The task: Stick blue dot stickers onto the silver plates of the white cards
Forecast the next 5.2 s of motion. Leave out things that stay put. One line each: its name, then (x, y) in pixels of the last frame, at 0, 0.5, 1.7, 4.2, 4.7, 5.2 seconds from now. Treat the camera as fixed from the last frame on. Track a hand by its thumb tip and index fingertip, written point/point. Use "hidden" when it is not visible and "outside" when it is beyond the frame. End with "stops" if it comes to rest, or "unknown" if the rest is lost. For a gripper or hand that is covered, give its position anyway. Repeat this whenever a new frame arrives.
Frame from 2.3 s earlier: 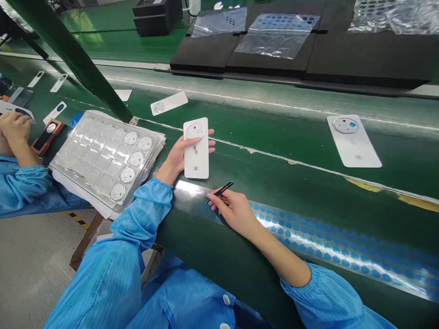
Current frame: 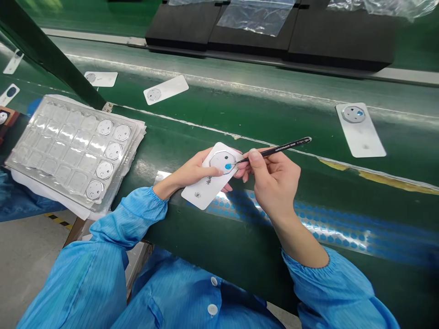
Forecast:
white card with silver plate: (212, 175) (212, 176) (213, 175) (355, 99) stops
white card with silver plate: (166, 90) (166, 90) (166, 90) (239, 76) (232, 79) (173, 122)
black tweezers: (272, 151) (273, 152) (276, 154) (366, 95) (433, 71) outside
left hand: (231, 174)/(237, 155) (229, 173)/(236, 154) (235, 166)/(234, 155) (217, 118)/(207, 103) (211, 101)/(194, 80) (164, 70)/(157, 100)
right hand: (250, 150)/(245, 158) (251, 149)/(245, 158) (252, 153)/(247, 158) (345, 92)/(344, 93) (434, 71)/(403, 67) (413, 71)/(360, 94)

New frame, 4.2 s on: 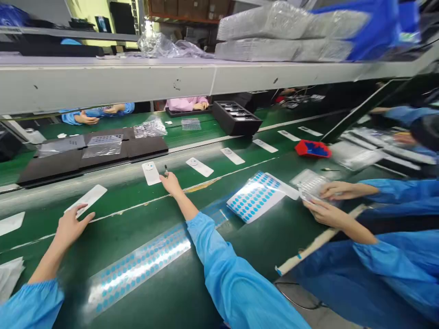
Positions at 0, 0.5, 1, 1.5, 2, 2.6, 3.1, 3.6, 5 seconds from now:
white card with silver plate: (87, 200) (91, 197) (44, 251) (69, 258) (59, 266) (55, 276) (61, 283) (62, 282) (76, 271)
black tweezers: (166, 171) (168, 163) (151, 177) (115, 273) (111, 280) (120, 243) (125, 230) stops
blue dot sticker: hidden hidden hidden hidden (99, 304) (100, 272) (108, 255) (108, 256) (111, 245)
left hand: (100, 217)/(89, 212) (91, 210)/(73, 204) (28, 222)/(28, 241) (81, 239)/(85, 221) (87, 242)/(95, 225) (98, 252)/(108, 230) (114, 258)/(118, 241) (115, 260)/(119, 240) (111, 251)/(114, 234)
right hand: (158, 174)/(161, 172) (166, 164)/(162, 164) (138, 180)/(140, 186) (102, 283)/(111, 289) (97, 294)/(107, 298) (108, 251)/(113, 254) (115, 236)/(121, 240) (113, 238)/(120, 241) (115, 243)/(121, 236)

